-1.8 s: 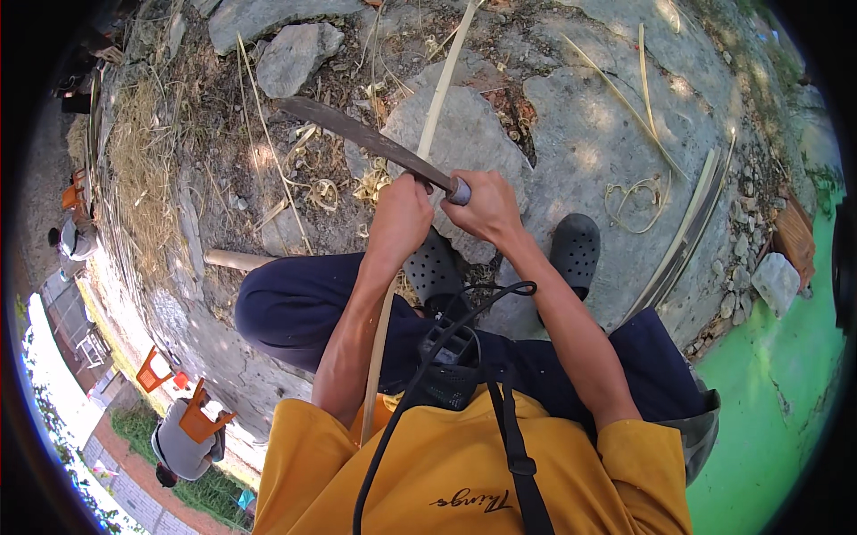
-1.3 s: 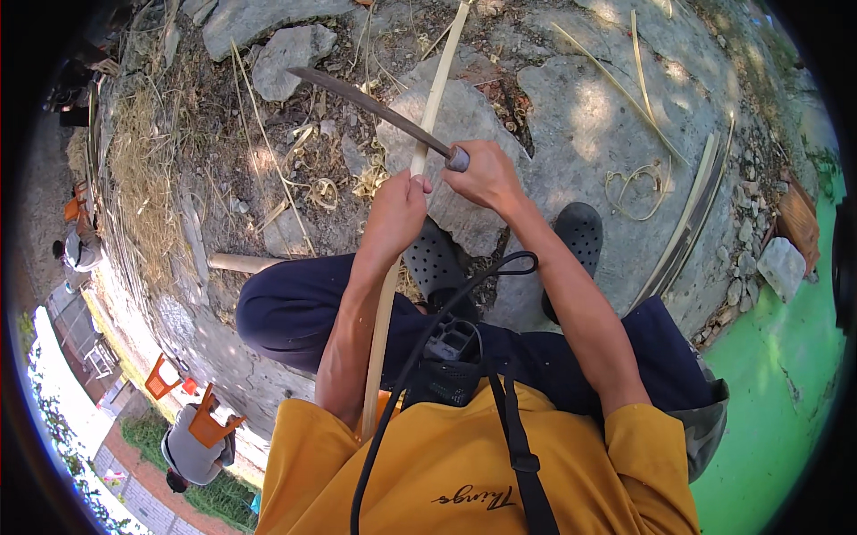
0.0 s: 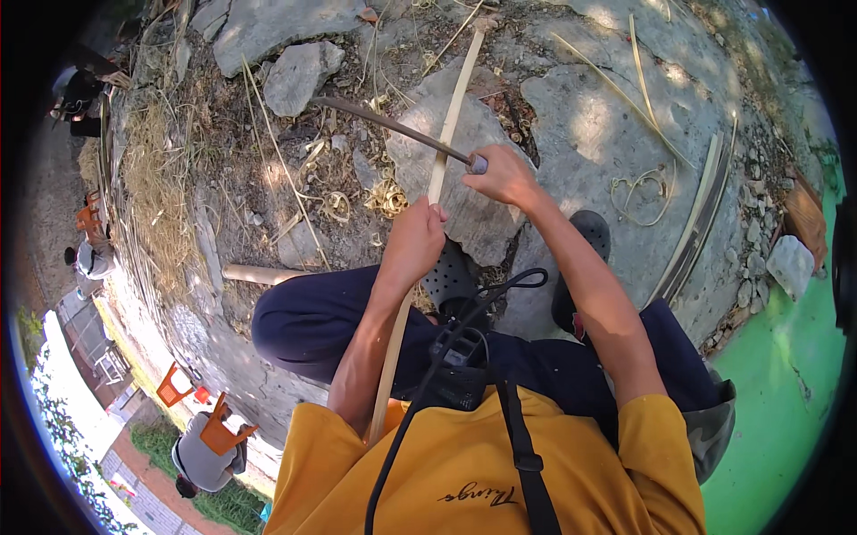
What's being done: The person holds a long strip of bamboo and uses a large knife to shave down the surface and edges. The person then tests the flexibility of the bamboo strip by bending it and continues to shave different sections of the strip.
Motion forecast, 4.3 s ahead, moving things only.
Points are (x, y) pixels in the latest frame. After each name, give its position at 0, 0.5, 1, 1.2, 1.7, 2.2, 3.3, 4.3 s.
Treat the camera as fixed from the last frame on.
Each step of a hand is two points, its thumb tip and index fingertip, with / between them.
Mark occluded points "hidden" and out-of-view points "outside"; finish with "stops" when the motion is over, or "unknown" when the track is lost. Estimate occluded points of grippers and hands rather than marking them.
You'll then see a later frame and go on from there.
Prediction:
large knife with wooden handle: (418, 135) (438, 146) (434, 144) (429, 150) (424, 158) (421, 150) (420, 140) (416, 168)
left hand: (433, 203)/(435, 216) (452, 191)/(457, 207) (449, 194)/(459, 204) (444, 189)/(457, 199) (446, 185)/(459, 193) (450, 188)/(451, 203) (450, 194)/(452, 211) (446, 189)/(446, 195)
right hand: (466, 176)/(472, 167) (481, 195)/(488, 187) (479, 200)/(481, 194) (483, 198)/(482, 181) (484, 197)/(482, 184) (479, 194)/(486, 186) (471, 185)/(478, 178) (478, 203)/(484, 191)

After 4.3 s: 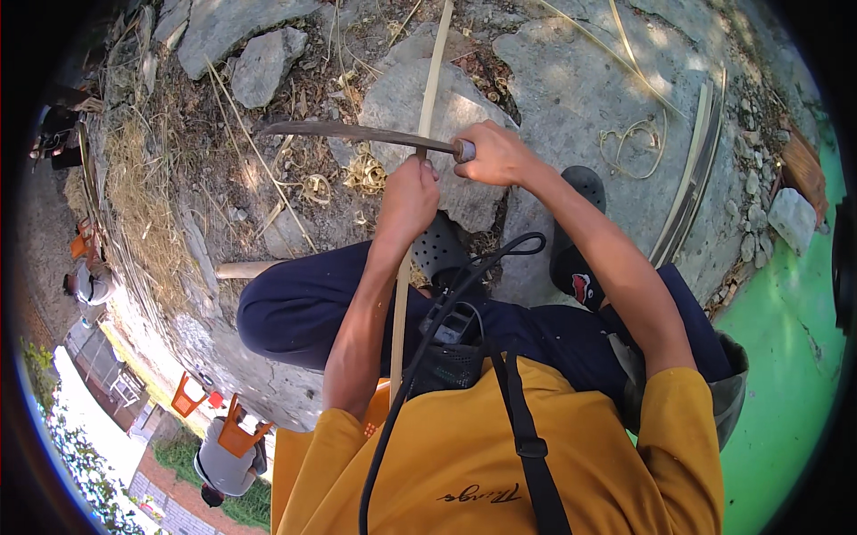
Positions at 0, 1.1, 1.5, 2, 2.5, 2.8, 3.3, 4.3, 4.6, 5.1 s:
long pale bamboo strip: (420, 158) (435, 169) (452, 184) (448, 66) outside outside outside outside outside outside
large knife with wooden handle: (391, 136) (427, 70) (492, 5) (655, 29) (625, 96) (654, 93) stops
left hand: (426, 154)/(427, 161) (445, 168)/(450, 185) (457, 186)/(462, 208) (203, 51)/(217, 35) outside outside outside outside (673, 40)/(695, 22) (682, 54)/(663, 17)
right hand: (462, 166)/(467, 154) (465, 122)/(472, 117) (542, 49)/(548, 43) (668, 72)/(675, 67) (630, 106)/(639, 92) (620, 107)/(585, 105) (667, 99)/(647, 113) (691, 114)/(673, 125) (705, 101)/(684, 107) (716, 146)/(697, 166)

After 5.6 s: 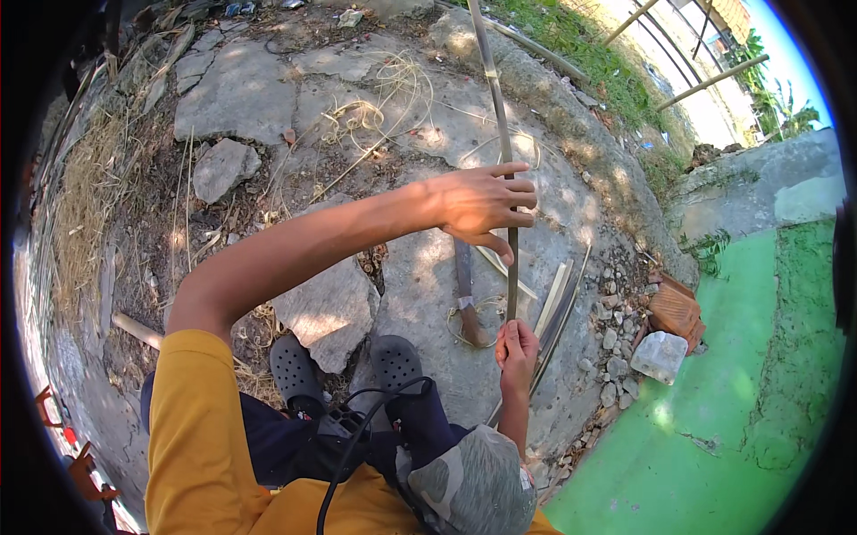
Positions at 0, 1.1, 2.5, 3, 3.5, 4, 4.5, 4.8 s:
long pale bamboo strip: (508, 160) (493, 142) (622, 189) (470, 152) (283, 290) (307, 327) (322, 328) (334, 330)
large knife with wooden handle: (463, 276) (463, 276) (463, 276) (463, 276) (463, 272) (468, 273) (466, 280) (336, 305)
left hand: (513, 259)/(526, 220) (483, 135)/(492, 131) (557, 178)/(552, 179) (494, 152)/(471, 159) (301, 276)/(294, 279) (312, 320)/(315, 334) (331, 322)/(337, 341) (336, 329)/(341, 348)
right hand: (514, 317)/(501, 334) (570, 267)/(538, 263) (643, 172)/(626, 168) (603, 166)/(587, 138) (459, 318)/(477, 307) (467, 311)/(483, 300) (456, 319)/(460, 324) (383, 342)/(393, 327)

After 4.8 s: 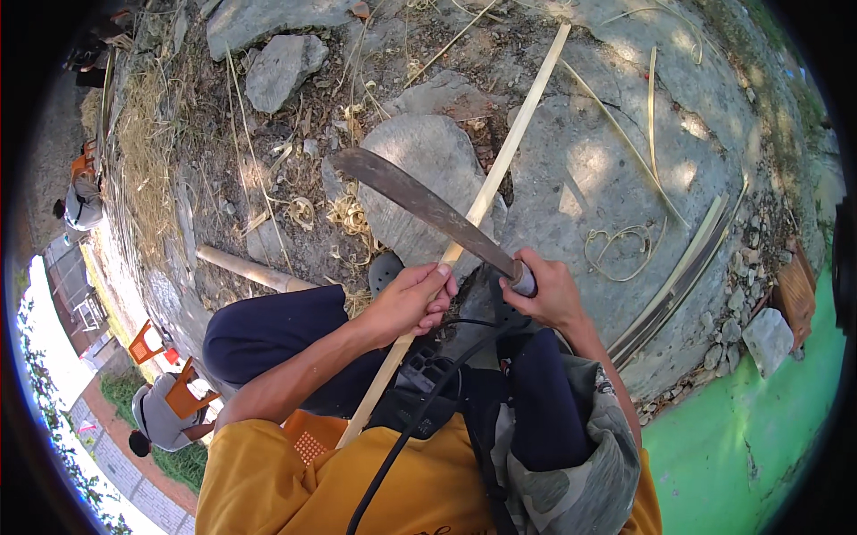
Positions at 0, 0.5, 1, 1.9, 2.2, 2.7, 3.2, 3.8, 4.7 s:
large knife with wooden handle: (449, 221) (419, 239) (417, 217) (413, 223) (416, 222) (417, 218) (411, 228) (411, 223) (409, 218)
left hand: (446, 266)/(451, 291) (442, 265)/(435, 290) (444, 266)/(432, 294) stops
right hand: (506, 279)/(520, 259) (484, 281)/(493, 262) (483, 279)/(483, 255) (479, 282)/(475, 257) (485, 284)/(482, 259) (481, 280)/(478, 255) (480, 285)/(477, 264) (478, 283)/(472, 265) (478, 276)/(476, 259)

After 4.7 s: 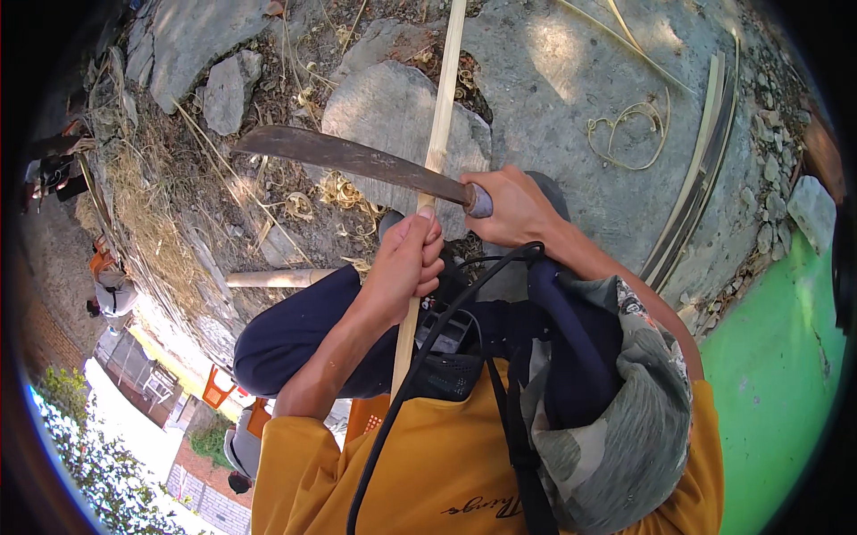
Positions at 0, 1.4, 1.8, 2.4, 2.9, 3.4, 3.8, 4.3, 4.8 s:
long pale bamboo strip: (424, 211) (427, 217) (428, 208) (421, 216) (420, 224) (414, 226) (407, 220) (408, 224) (158, 208)
large knife with wooden handle: (391, 169) (393, 142) (392, 142) (385, 129) (393, 145) (389, 119) (380, 126) (394, 94) (279, 62)
left hand: (432, 205)/(428, 239) (434, 208)/(432, 241) (431, 204)/(428, 237) (428, 207)/(424, 241) (424, 215)/(423, 247) (427, 215)/(424, 248) (411, 212)/(410, 243) (410, 213)/(409, 247) (152, 220)/(147, 198)
right hand: (478, 202)/(470, 185) (473, 190)/(465, 170) (474, 202)/(463, 180) (473, 181)/(468, 169) (474, 190)/(470, 175) (469, 166)/(464, 156) (459, 175)/(458, 165) (478, 131)/(477, 120) (361, 113)/(381, 104)

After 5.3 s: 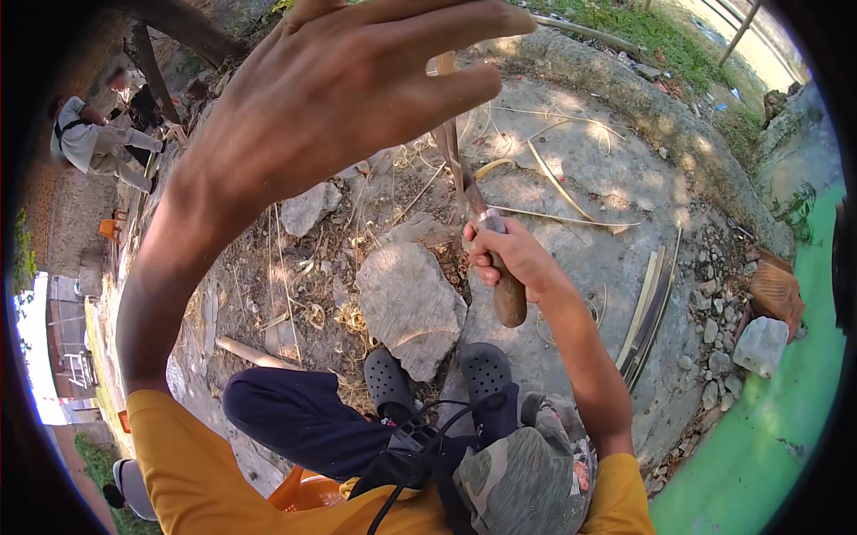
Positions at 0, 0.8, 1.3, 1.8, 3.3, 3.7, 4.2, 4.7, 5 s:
long pale bamboo strip: (442, 74) (435, 90) (364, 53) (365, 54) (385, 120) (372, 124) (352, 128) (341, 133) (322, 133)
large knife with wooden handle: (471, 194) (484, 175) (461, 204) (465, 222) (439, 199) (441, 210) (438, 218) (446, 225) (414, 204)
left hand: (449, 69)/(508, 54) outside outside/(380, 54) outside/(388, 69) outside/(311, 71) (301, 9)/(292, 79) (282, 20)/(275, 84) (262, 32)/(256, 92) (242, 37)/(242, 94)
right hand: (472, 242)/(471, 234) (494, 219)/(485, 214) (458, 257)/(462, 252) (458, 271)/(462, 270) (447, 264)/(452, 266) (443, 268)/(446, 270) (447, 269)/(454, 274) (453, 275)/(457, 277) (434, 267)/(441, 273)

